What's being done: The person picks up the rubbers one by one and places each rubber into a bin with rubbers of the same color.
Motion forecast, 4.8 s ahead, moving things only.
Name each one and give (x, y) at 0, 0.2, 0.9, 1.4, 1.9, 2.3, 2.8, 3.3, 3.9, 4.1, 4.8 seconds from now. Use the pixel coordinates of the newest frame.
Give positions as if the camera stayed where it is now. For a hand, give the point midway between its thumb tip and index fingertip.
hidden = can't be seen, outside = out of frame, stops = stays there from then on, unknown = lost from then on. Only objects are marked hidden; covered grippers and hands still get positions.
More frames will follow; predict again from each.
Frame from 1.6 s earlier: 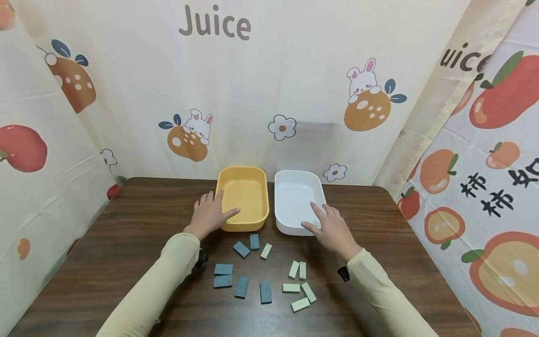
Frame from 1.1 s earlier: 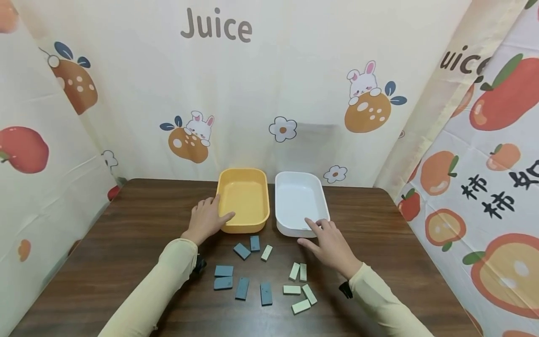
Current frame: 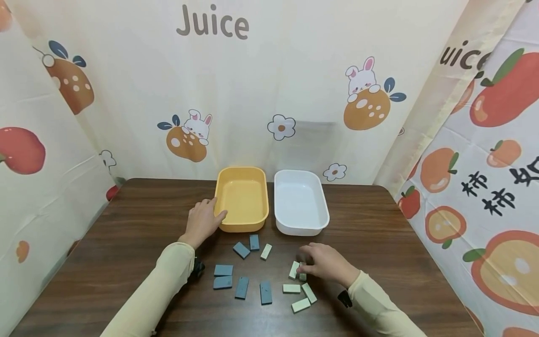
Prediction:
pale green rectangular rubber: (303, 272) (303, 270) (303, 268) (303, 269) (304, 267) (305, 265) (305, 259) (307, 246) (308, 222) (307, 217) (297, 215)
right hand: (298, 264) (298, 269) (297, 275) (297, 274) (301, 271) (304, 267) (304, 262) (306, 250) (307, 225) (306, 219) (296, 217)

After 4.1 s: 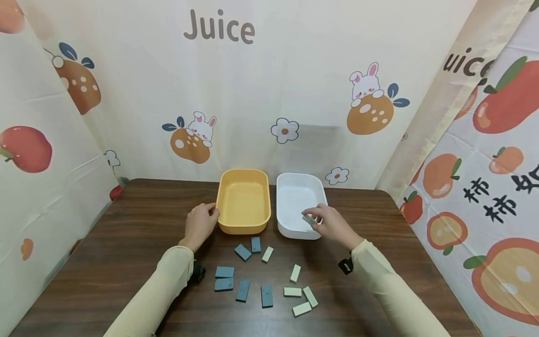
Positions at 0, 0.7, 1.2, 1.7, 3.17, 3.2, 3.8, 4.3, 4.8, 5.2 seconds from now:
pale green rectangular rubber: (309, 220) (299, 218) (293, 222) stops
right hand: (308, 222) (298, 219) (293, 222) (290, 225) (313, 208) (314, 208) (333, 211) (332, 217) (331, 221) (331, 222)

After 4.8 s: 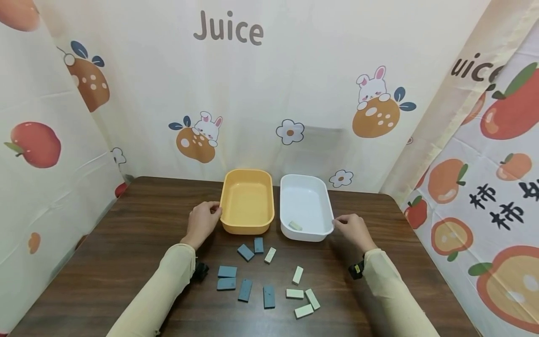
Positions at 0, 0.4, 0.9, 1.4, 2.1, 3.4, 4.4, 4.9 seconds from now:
blue rectangular rubber: (245, 252) (245, 252) (245, 252) (245, 252) (245, 252) (247, 253) (246, 252) (249, 239)
left hand: (220, 207) (220, 207) (221, 207) (228, 211) (243, 226) (249, 257) (247, 257) (248, 245)

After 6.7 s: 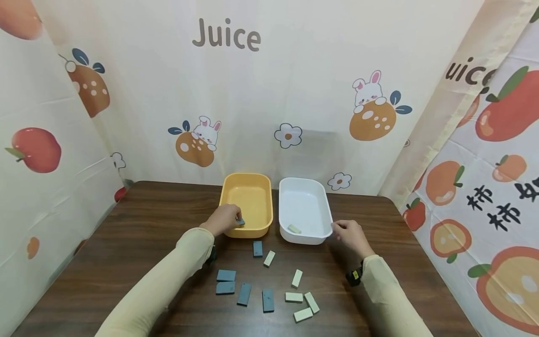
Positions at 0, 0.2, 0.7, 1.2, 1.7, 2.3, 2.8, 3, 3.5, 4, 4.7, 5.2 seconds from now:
left hand: (240, 224) (241, 226) (239, 225) (243, 212) (235, 211) (224, 210) (220, 212) stops
right hand: (333, 228) (334, 227) (333, 228) (333, 227) (333, 227) (333, 228) (333, 227) (334, 227) (339, 225) (326, 227) (300, 263) (293, 281)

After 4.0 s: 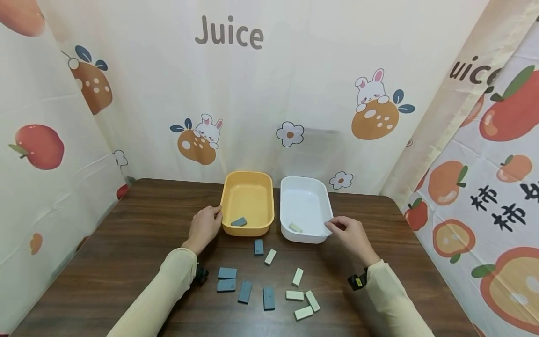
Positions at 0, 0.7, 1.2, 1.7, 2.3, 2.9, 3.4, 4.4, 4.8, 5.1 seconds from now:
pale green rectangular rubber: (297, 277) (297, 277) (297, 277) (297, 277) (296, 277) (295, 273) (297, 263) (304, 235) (308, 226) (309, 223)
right hand: (327, 226) (301, 262) (294, 280) (295, 284) (294, 284) (293, 278) (294, 267) (302, 241) (306, 229) (307, 225)

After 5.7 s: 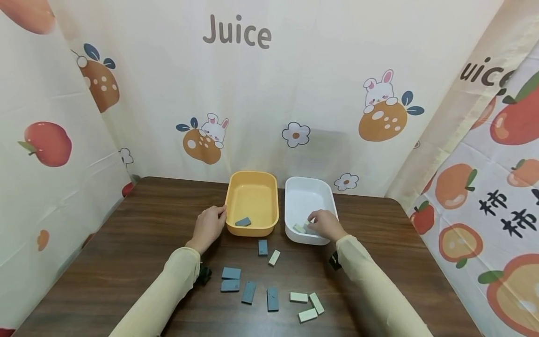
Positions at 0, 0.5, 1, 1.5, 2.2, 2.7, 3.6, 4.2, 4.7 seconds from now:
left hand: (225, 210) (226, 210) (226, 211) (226, 210) (226, 210) (225, 210) (239, 228) (241, 261) (235, 276)
right hand: (310, 226) (309, 228) (314, 220) (332, 218) (342, 225) (340, 228) stops

